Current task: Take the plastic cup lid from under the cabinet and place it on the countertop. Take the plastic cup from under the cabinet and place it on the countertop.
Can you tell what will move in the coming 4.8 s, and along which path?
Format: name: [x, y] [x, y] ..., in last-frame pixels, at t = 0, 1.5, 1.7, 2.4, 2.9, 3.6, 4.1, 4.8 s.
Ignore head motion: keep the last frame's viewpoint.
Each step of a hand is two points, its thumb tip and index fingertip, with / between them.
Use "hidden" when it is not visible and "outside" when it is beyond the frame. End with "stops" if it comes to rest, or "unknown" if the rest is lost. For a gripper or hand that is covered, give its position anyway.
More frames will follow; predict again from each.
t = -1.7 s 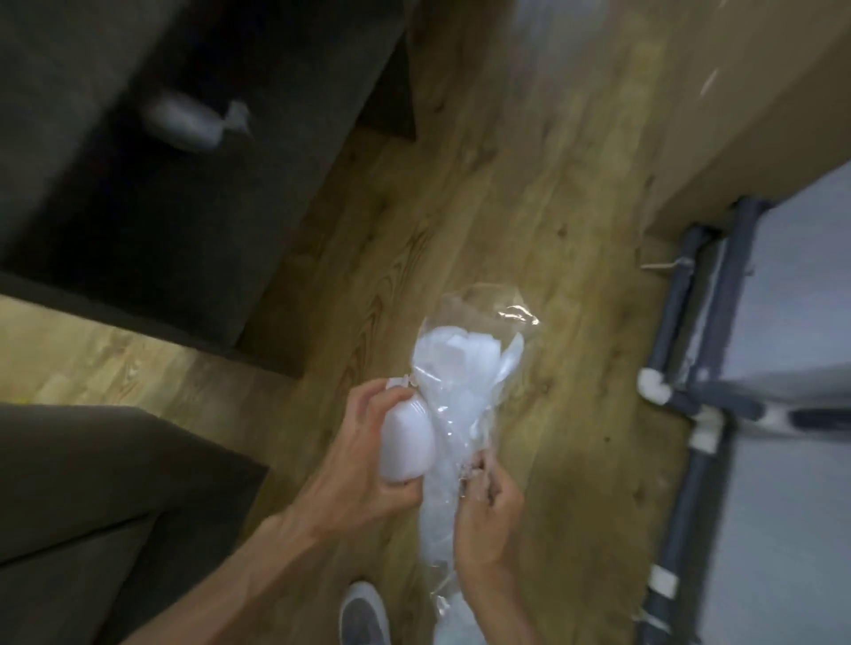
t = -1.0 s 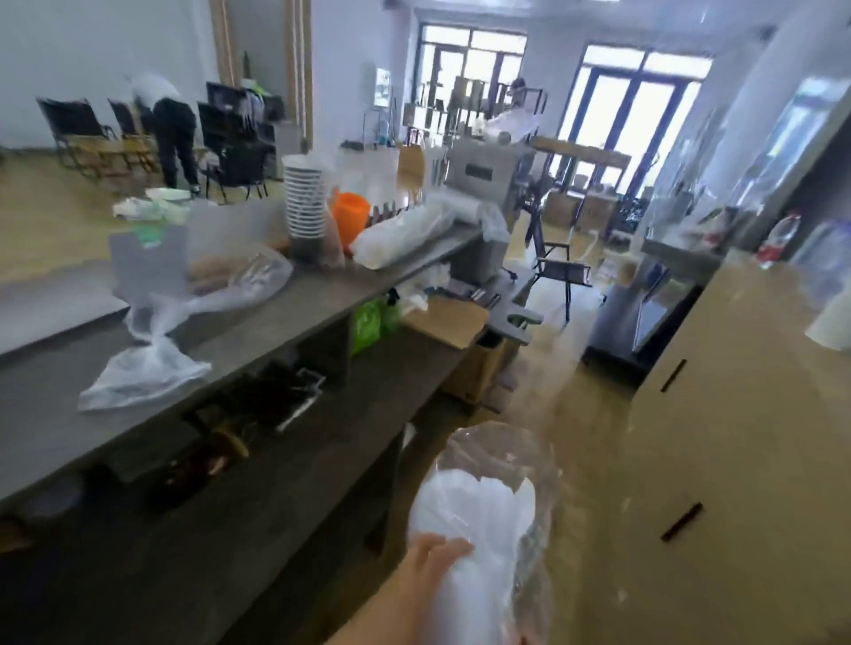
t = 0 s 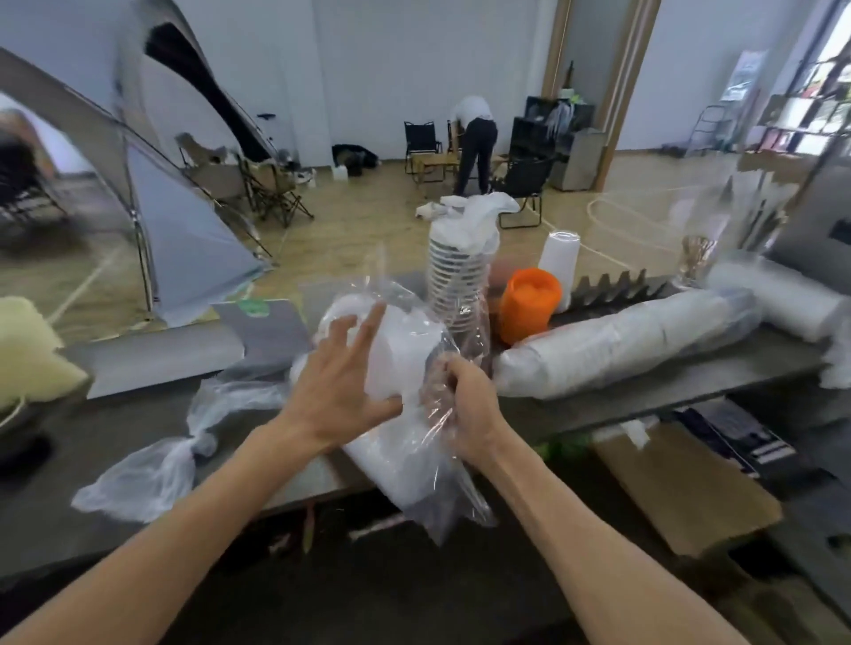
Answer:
small stack of white plastic lids: [382, 366] hidden hidden hidden hidden hidden [363, 362] [363, 362]
large clear bag of plastic lids: [396, 426] [358, 403] stops
small knotted bag of plastic cups: [259, 602] [259, 602] [259, 602] [259, 602] [264, 598] outside outside [475, 525]
left hand: [402, 401]/[379, 298] outside outside outside [248, 641]/[265, 603] outside unknown
right hand: [432, 374]/[445, 383] outside outside outside outside/[267, 631] outside outside [452, 558]/[493, 571]

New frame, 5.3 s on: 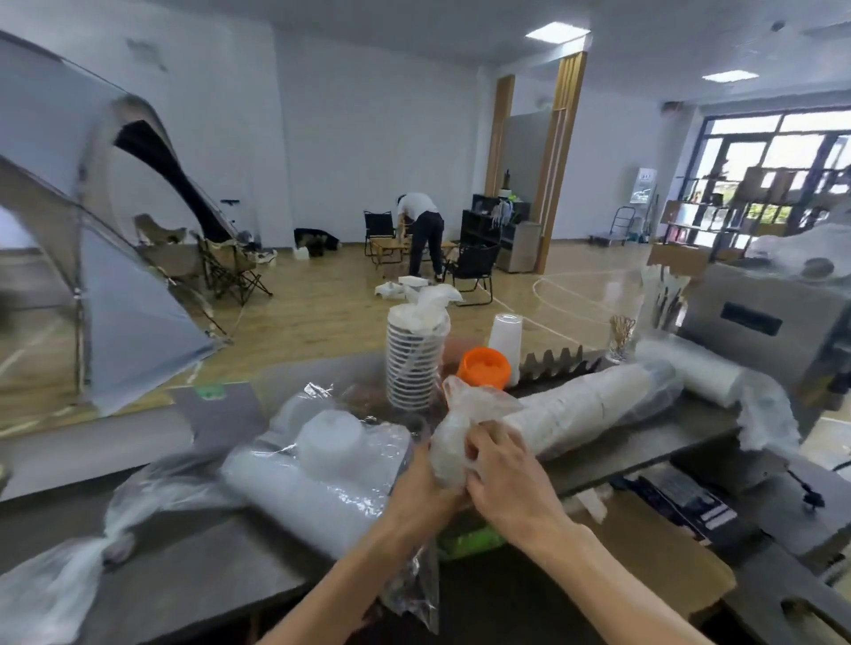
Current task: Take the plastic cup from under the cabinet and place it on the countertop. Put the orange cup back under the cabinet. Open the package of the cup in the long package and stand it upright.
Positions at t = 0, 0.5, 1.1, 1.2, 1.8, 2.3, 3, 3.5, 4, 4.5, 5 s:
small knotted bag of plastic cups: [463, 439] [435, 444] [444, 443] stops
orange lidded cup: [484, 371] [484, 371] [484, 371] [480, 378] [469, 379] [483, 348] outside outside outside outside hidden
left hand: [480, 493]/[464, 455] [434, 503]/[420, 449] [511, 349]/[484, 341] [485, 336]/[457, 350] [485, 354]/[457, 371] [499, 338]/[458, 326] outside outside outside [466, 612]/[464, 590] [575, 444]/[561, 399]
right hand: [463, 468]/[460, 440] [451, 470]/[428, 441] [504, 350]/[514, 363] [502, 344]/[509, 361] [482, 346]/[475, 375] [504, 326]/[474, 340] outside outside outside [470, 628]/[458, 616] [624, 447]/[613, 432]

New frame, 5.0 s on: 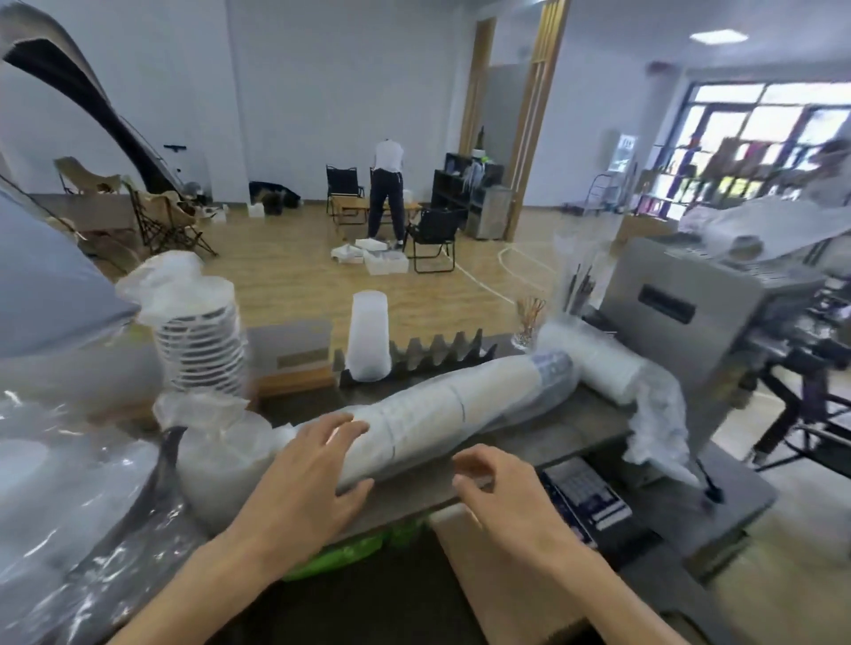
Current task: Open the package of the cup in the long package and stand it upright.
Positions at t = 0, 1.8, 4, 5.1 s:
tall stack of white paper cups: [432, 415] [476, 396] [513, 183] [535, 218]
long clear plastic sleeve: [432, 415] [476, 396] [516, 148] [538, 185]
left hand: [377, 478]/[374, 414] [392, 465]/[367, 403] [531, 110]/[490, 106] [534, 149]/[511, 149]
right hand: [451, 478]/[447, 456] [468, 431]/[439, 377] [510, 224]/[491, 186] [543, 151]/[528, 147]

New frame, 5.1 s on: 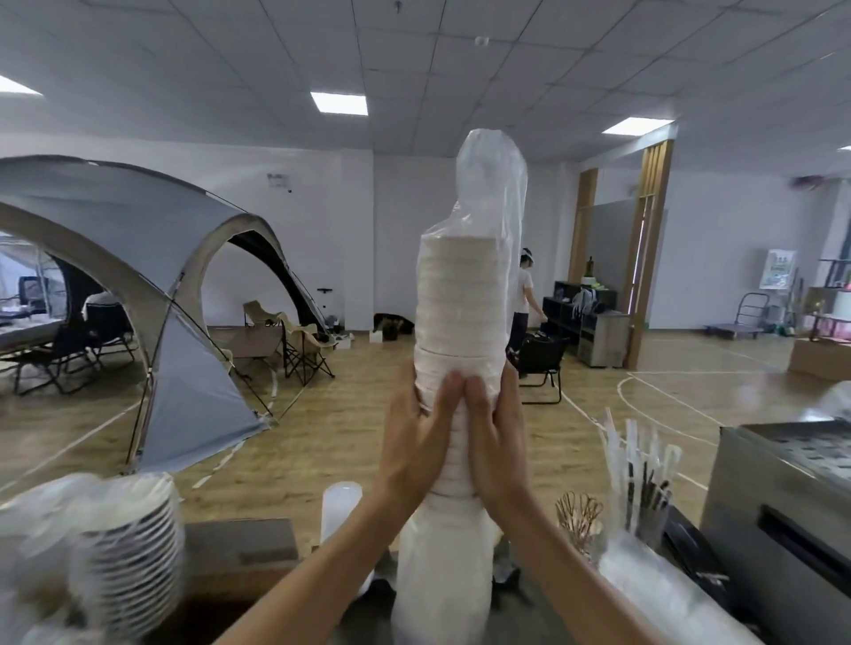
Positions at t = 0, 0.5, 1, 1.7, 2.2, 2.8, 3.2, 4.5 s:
tall stack of white paper cups: [456, 459] [458, 471] [461, 474] [454, 470] [464, 469] [471, 473] stops
long clear plastic sleeve: [463, 412] [465, 426] [469, 435] [462, 440] [467, 461] [471, 473] [473, 486] [472, 536]
left hand: [457, 368]/[452, 355] [413, 409]/[421, 396] [417, 413]/[420, 401] [401, 442]/[406, 455] [408, 470]/[409, 470] [416, 482]/[413, 501] [410, 513]/[408, 530] [501, 482]/[447, 432]
right hand: [469, 370]/[470, 354] [507, 413]/[499, 405] [512, 412]/[506, 427] [507, 442]/[504, 459] [511, 489]/[501, 497] [523, 480]/[514, 488] [518, 521]/[511, 529] [532, 433]/[512, 414]

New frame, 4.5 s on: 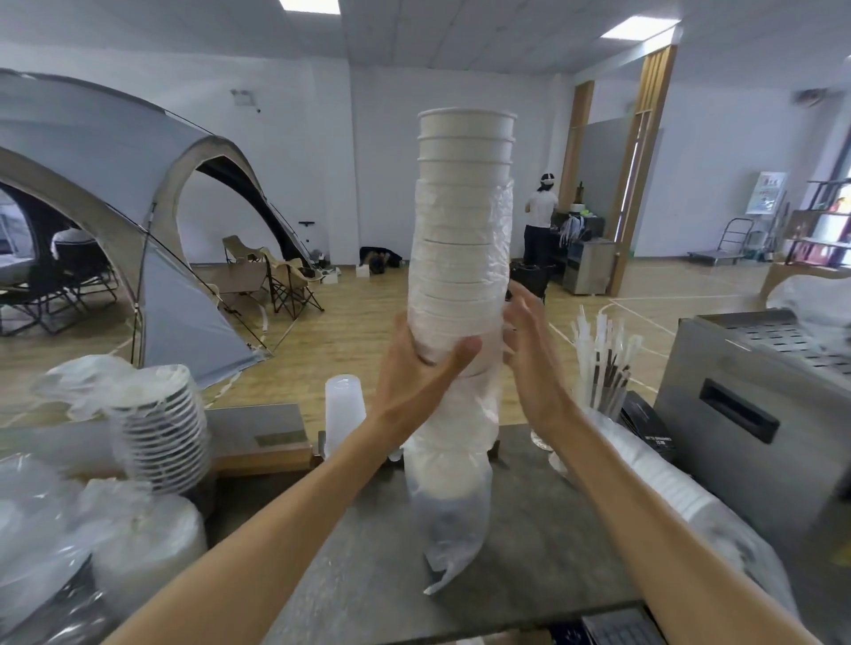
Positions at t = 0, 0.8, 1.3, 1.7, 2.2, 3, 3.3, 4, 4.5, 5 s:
tall stack of white paper cups: [457, 339] [456, 330] [494, 322] [581, 371] [599, 306] [510, 246] [494, 264] [480, 304] [483, 277] [483, 277]
long clear plastic sleeve: [456, 386] [451, 429] [522, 405] [680, 414] [690, 271] [535, 164] [511, 201] [493, 230] [501, 200] [512, 138]
left hand: [480, 340]/[435, 310] [448, 383]/[443, 368] [477, 372]/[464, 350] [484, 384]/[510, 294] [520, 388]/[500, 325] [527, 335]/[487, 302] [509, 353]/[468, 319] [504, 334]/[474, 312] [516, 221]/[479, 194] [523, 137]/[504, 109]
right hand: [507, 298]/[491, 288] [442, 408]/[462, 379] [490, 431]/[534, 373] [627, 444]/[642, 368] [635, 320]/[621, 257] [498, 216]/[523, 208] [481, 250]/[501, 235] [471, 276]/[493, 255] [481, 209]/[493, 199] [489, 123]/[511, 113]

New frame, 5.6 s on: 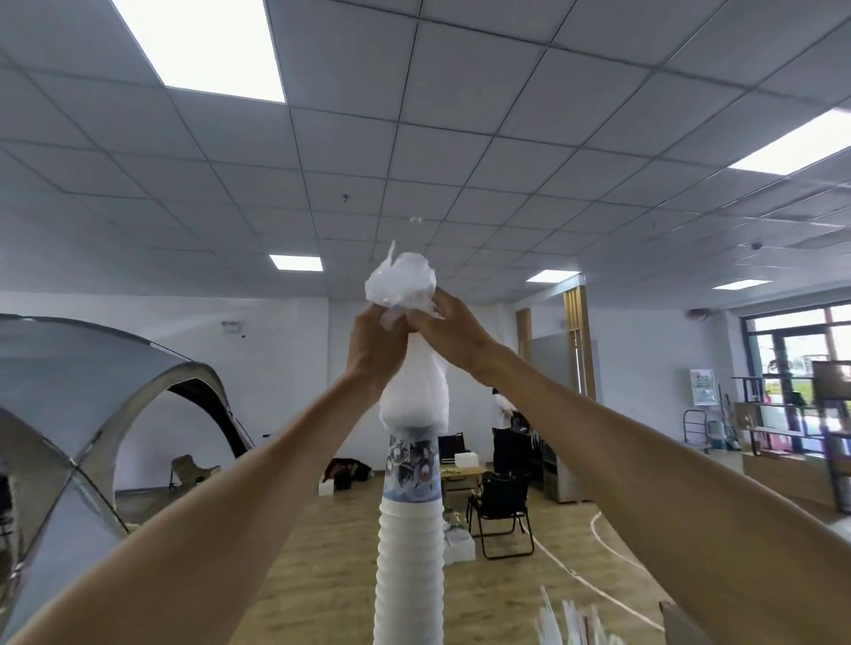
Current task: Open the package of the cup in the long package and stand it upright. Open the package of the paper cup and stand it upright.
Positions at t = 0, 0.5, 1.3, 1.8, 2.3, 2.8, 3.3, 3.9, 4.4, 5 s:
long clear plastic sleeve: [410, 339] [439, 310] outside hidden outside hidden hidden hidden hidden hidden
left hand: [404, 320]/[415, 314] [457, 355]/[437, 264] outside unknown
right hand: [395, 323]/[400, 299] [477, 326]/[459, 329] outside unknown

